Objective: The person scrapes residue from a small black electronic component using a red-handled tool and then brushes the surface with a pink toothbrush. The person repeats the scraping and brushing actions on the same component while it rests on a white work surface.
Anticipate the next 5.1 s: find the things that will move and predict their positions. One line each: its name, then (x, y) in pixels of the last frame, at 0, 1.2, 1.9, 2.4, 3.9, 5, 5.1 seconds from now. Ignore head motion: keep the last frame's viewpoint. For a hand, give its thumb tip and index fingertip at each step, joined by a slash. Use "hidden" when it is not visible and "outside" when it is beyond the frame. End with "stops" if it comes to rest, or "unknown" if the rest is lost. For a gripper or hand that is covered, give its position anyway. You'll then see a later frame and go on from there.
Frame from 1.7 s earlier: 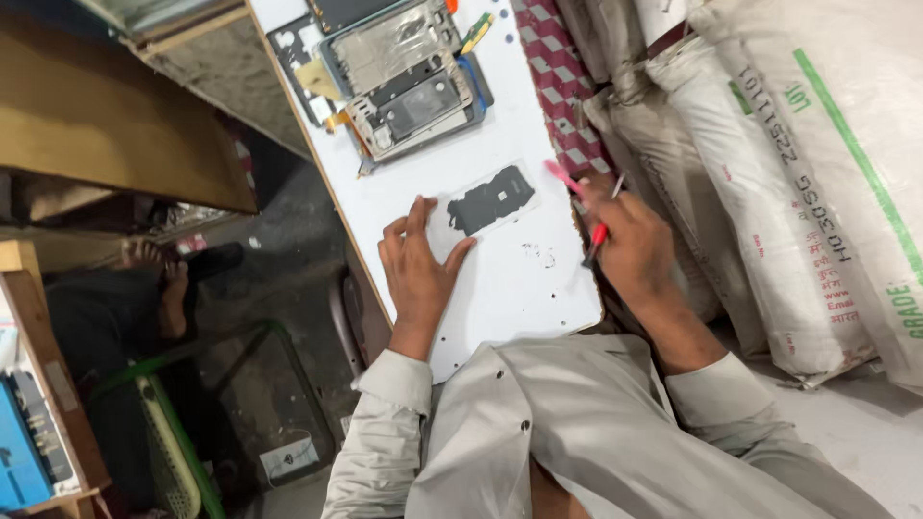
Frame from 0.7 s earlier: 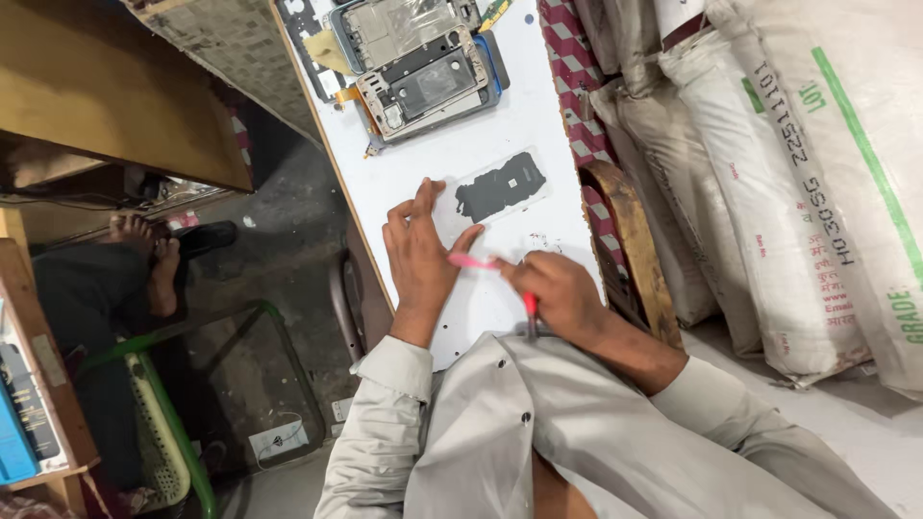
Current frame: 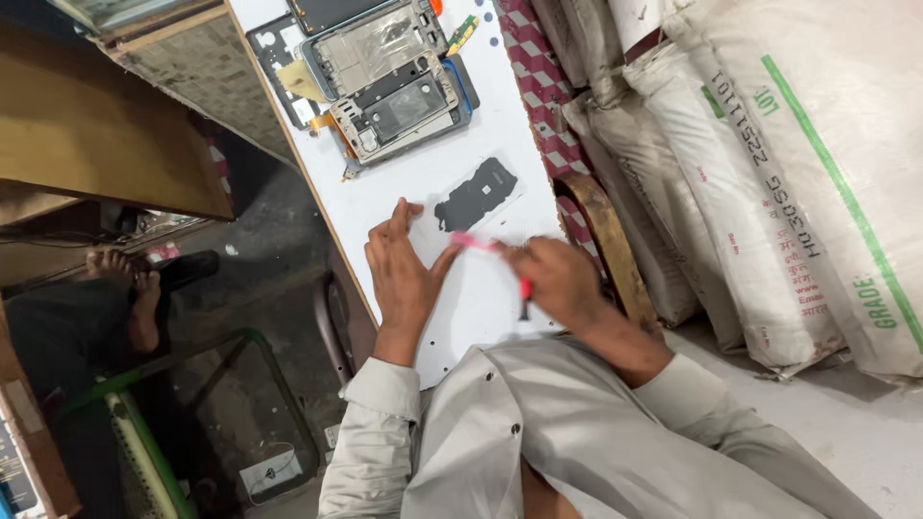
clear phone back panel with black coating: (475, 196) (475, 195) (468, 190) (475, 197) (487, 221) stops
pink toothbrush: (490, 247) (524, 212) (594, 178) (528, 222) (494, 86) (490, 109) (490, 109)
red-and-black handled scraping tool: (525, 288) (556, 255) (621, 228) (570, 254) (519, 144) (572, 259) (555, 264)
left hand: (459, 249)/(399, 198) (459, 248)/(422, 200) (459, 247)/(422, 205) (455, 245)/(424, 208) (445, 244)/(443, 227) (474, 261)/(441, 217) (469, 256)/(443, 217)
right hand: (520, 261)/(499, 241) (557, 231)/(540, 213) (608, 211)/(598, 192) (570, 228)/(555, 213) (512, 125)/(497, 96) (548, 238)/(543, 223) (535, 246)/(535, 230)

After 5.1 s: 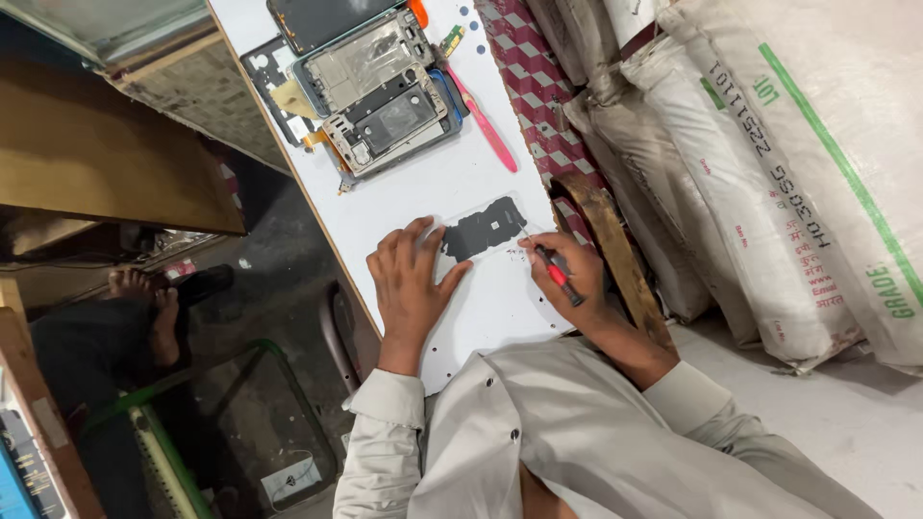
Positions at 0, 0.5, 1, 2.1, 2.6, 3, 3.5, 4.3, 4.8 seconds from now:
clear phone back panel with black coating: (482, 229) (457, 231) (466, 231) (459, 230) (460, 229) (461, 229) (461, 226) (463, 224) (453, 228)
red-and-black handled scraping tool: (555, 272) (543, 277) (542, 282) (544, 275) (542, 275) (543, 278) (546, 272) (540, 272) (533, 267)
left hand: (468, 268)/(440, 230) (429, 247)/(429, 229) (476, 264)/(460, 223) (481, 243)/(473, 203) (484, 237)/(472, 204) (485, 236)/(469, 195) (483, 237)/(476, 196) (481, 233)/(473, 192) (474, 236)/(464, 197)
right hand: (534, 255)/(533, 239) (519, 268)/(517, 256) (518, 274)/(515, 266) (514, 270)/(513, 263) (512, 272)/(513, 266) (515, 271)/(513, 264) (516, 260)/(517, 254) (513, 265)/(505, 254) (506, 261)/(503, 250)

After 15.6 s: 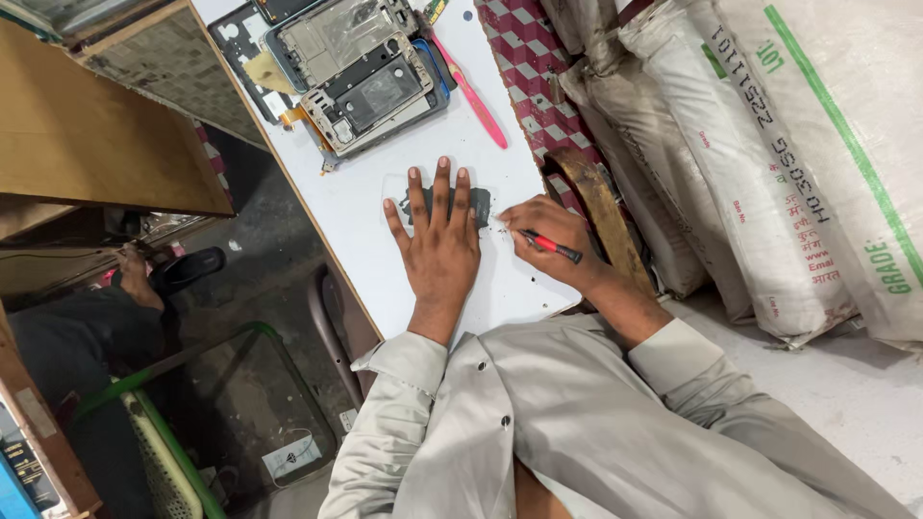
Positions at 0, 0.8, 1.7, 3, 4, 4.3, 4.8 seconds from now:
right hand: (514, 232)/(510, 223) (505, 245)/(508, 243) (509, 229)/(513, 228) (515, 221)/(512, 207) stops

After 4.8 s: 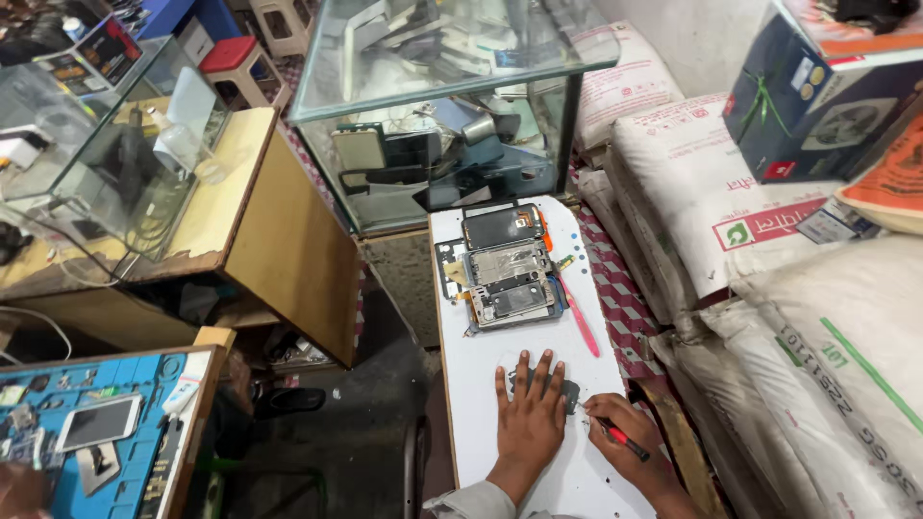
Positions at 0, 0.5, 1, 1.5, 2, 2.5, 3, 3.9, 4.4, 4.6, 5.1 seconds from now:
red-and-black handled scraping tool: (617, 434) (617, 433) (617, 433) (617, 443) (613, 447) (619, 438) (618, 443) (733, 443) (739, 441) (735, 438) (739, 446)
left hand: (562, 399)/(560, 365) (563, 399)/(559, 365) (562, 401)/(560, 366) (562, 403)/(560, 366) (556, 403)/(557, 369) (559, 402)/(558, 368) (561, 401)/(560, 365) (556, 406)/(557, 370) (478, 426)/(472, 398) (439, 442)/(429, 414) (417, 466)/(396, 450)
right hand: (591, 425)/(591, 414) (591, 419)/(588, 407) (589, 420)/(588, 410) (591, 430)/(590, 419) (585, 432)/(585, 425) (588, 426)/(592, 420) (589, 431)/(590, 425) (718, 416)/(706, 407) (725, 418)/(707, 408) (722, 417)/(709, 408) (721, 429)/(715, 417)

